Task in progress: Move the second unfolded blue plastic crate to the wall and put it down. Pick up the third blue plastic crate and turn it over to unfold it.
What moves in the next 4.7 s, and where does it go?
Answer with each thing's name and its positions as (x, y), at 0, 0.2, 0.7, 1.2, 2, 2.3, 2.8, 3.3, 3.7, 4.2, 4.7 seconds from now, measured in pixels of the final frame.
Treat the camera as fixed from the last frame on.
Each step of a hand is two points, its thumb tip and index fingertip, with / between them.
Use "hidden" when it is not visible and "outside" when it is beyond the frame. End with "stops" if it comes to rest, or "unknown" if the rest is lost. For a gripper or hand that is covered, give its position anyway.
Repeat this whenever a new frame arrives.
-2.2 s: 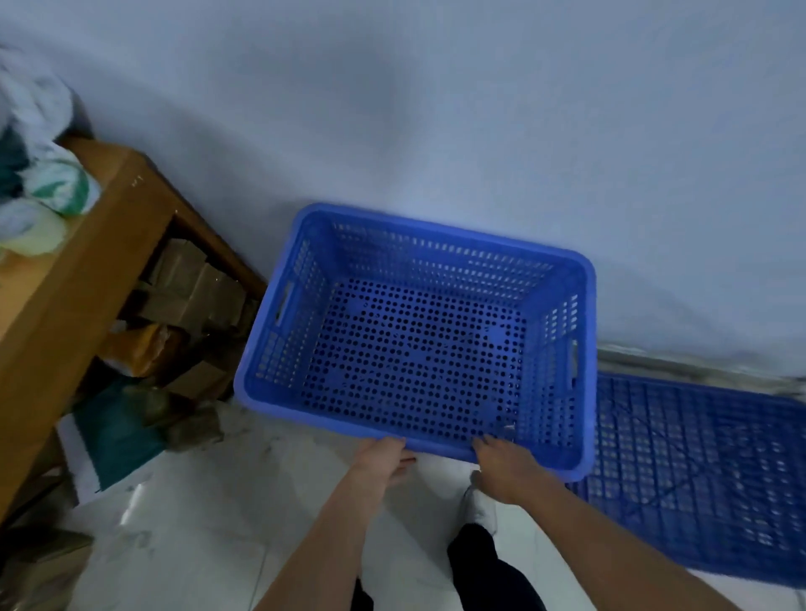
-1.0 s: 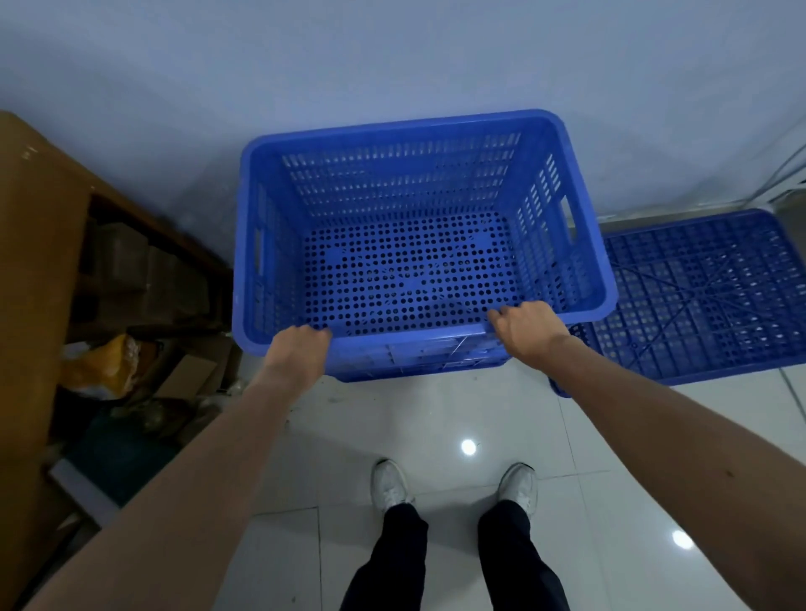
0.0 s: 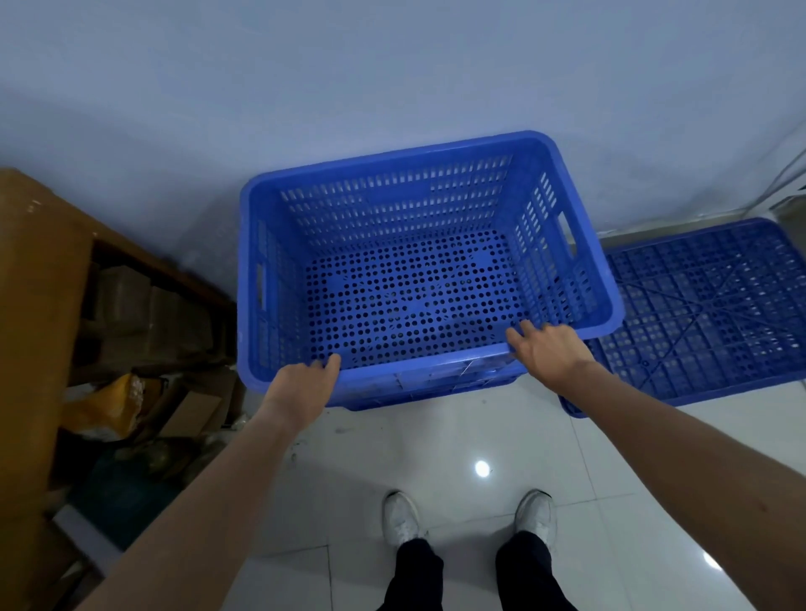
bright blue perforated plastic crate: (422, 271) (422, 271) (420, 269) (418, 270) (365, 262) stops
dark blue perforated plastic crate: (699, 312) (699, 312) (699, 312) (699, 312) (699, 312) (699, 312) (699, 312) (699, 312) (705, 308) (697, 321) (764, 416)
left hand: (312, 381)/(328, 353) (313, 379)/(328, 342) (330, 400)/(334, 355) (338, 408)/(338, 366) (506, 460)/(490, 404) (687, 452)/(653, 422) outside (737, 275)/(714, 265) (634, 262)/(627, 251) (634, 267)/(622, 263) (678, 348)/(688, 351)
right hand: (527, 349)/(521, 334) (526, 350)/(521, 335) (506, 370)/(501, 338) (502, 375)/(501, 348) (651, 544)/(669, 510) outside outside outside (731, 375)/(731, 392) (733, 400)/(727, 408) outside

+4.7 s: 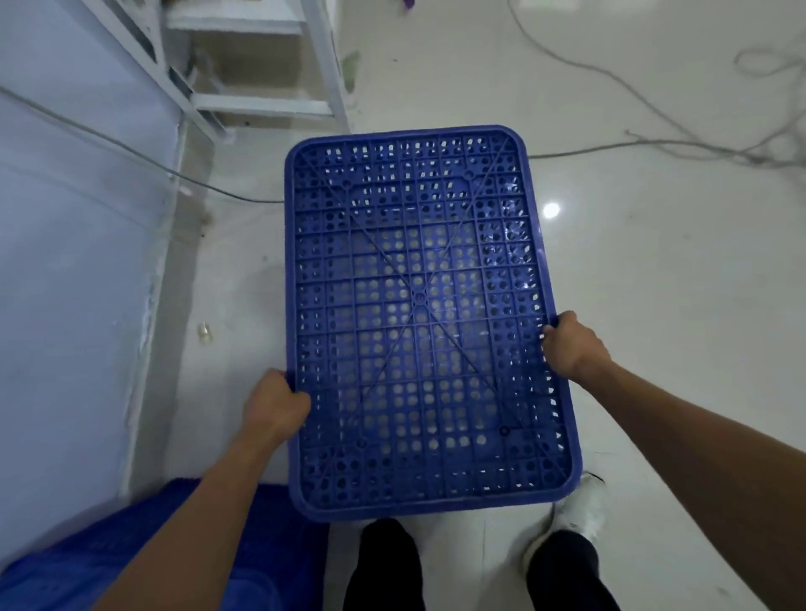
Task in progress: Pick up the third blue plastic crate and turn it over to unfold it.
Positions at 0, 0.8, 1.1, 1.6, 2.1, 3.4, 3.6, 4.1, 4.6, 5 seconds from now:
dark blue perforated plastic crate: (423, 315) (632, 333) (671, 330) (686, 323) (658, 310) (523, 313) (562, 311) (717, 316) (666, 310) (641, 319)
left hand: (299, 396)/(302, 400) (522, 403)/(511, 388) (578, 394)/(544, 362) (630, 401)/(597, 360) (716, 396)/(698, 393) (424, 393)/(417, 388) (460, 382)/(452, 386) (584, 390)/(578, 406) (548, 406)/(541, 409) (537, 396)/(532, 387)
right hand: (549, 326)/(559, 330) (779, 373)/(785, 363) outside outside (766, 343)/(754, 334) (674, 379)/(622, 397) (727, 379)/(670, 399) outside outside (687, 408)/(664, 432)

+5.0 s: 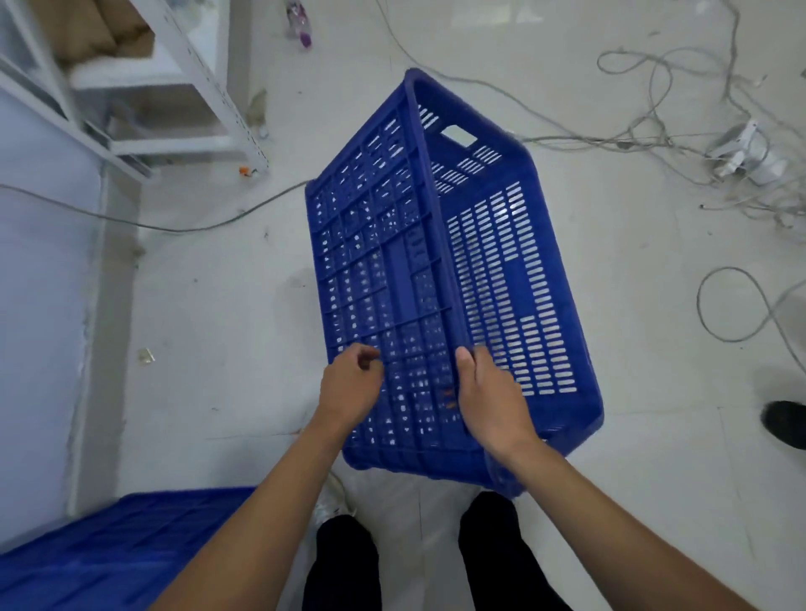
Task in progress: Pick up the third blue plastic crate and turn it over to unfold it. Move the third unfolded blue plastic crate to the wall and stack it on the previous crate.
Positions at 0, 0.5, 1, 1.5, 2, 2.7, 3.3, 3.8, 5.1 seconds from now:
dark blue perforated plastic crate: (441, 283) (392, 305) (375, 318) (373, 316) (377, 318) (410, 336) (652, 449) hidden hidden
left hand: (376, 359)/(378, 353) (343, 363)/(334, 363) (288, 388)/(284, 402) (281, 379)/(277, 392) (289, 355)/(274, 351) (278, 349)/(266, 343) (211, 472)/(143, 500) unknown
right hand: (462, 346)/(460, 370) (341, 406)/(350, 390) (383, 345)/(401, 336) (472, 292)/(489, 282) (471, 289)/(483, 283) (515, 286)/(531, 284) outside unknown

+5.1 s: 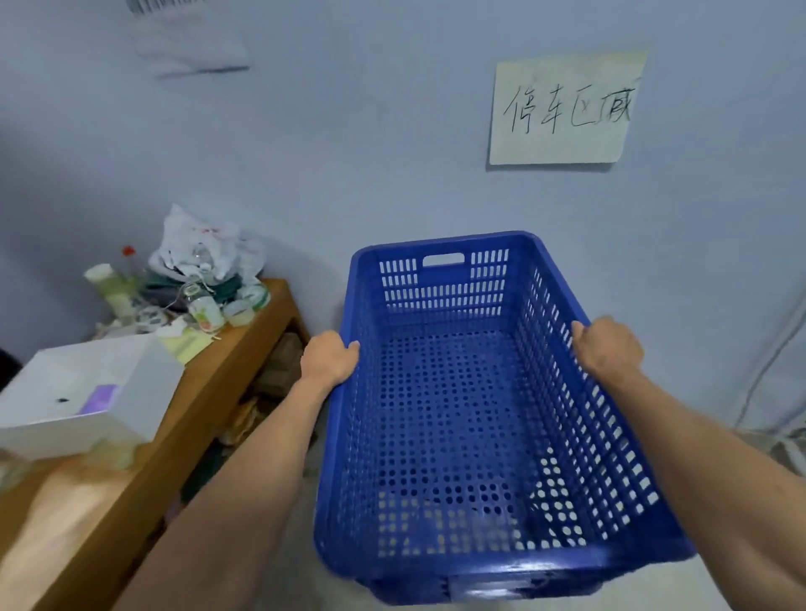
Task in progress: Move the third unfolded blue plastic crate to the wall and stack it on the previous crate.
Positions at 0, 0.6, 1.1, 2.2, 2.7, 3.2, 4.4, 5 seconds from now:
dark blue perforated plastic crate: (479, 409) (482, 396) (475, 367) (440, 371) (434, 344) (441, 320) (443, 310) (441, 306)
left hand: (357, 341)/(343, 357) (358, 356)/(356, 382) (371, 346)/(377, 369) (347, 353)/(346, 356) (358, 356)/(362, 358) (369, 347)/(380, 341) (366, 347)/(372, 339) (362, 351)/(372, 330)
right hand: (584, 324)/(600, 346) (529, 299)/(541, 307) (510, 295)/(522, 283) (423, 464)/(422, 438) (456, 397)/(468, 375) (485, 360)/(492, 339) (488, 351)/(495, 333) (484, 350)/(491, 336)

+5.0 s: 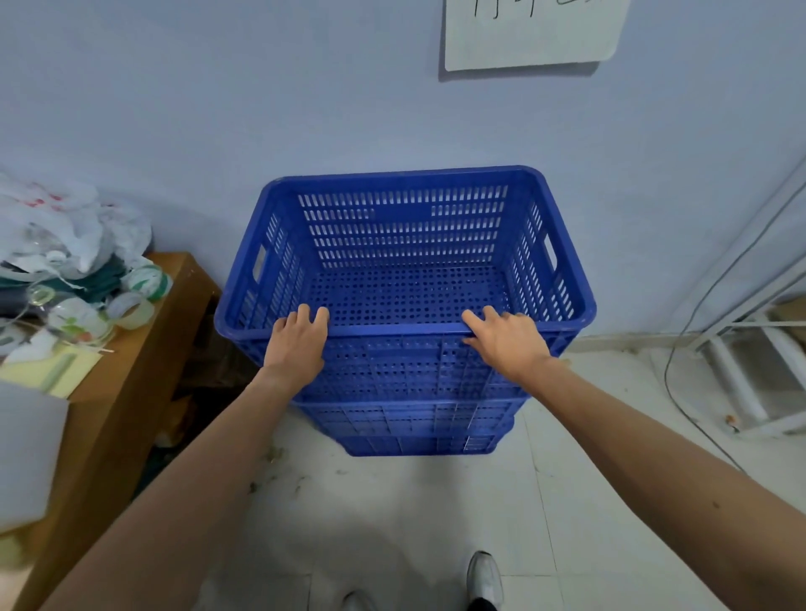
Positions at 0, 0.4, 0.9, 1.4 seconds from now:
dark blue perforated plastic crate: (407, 283) (409, 284) (416, 283) (426, 287)
left hand: (312, 356)/(320, 327) (319, 359)/(323, 329) (327, 361)/(324, 331) (362, 383)/(339, 316)

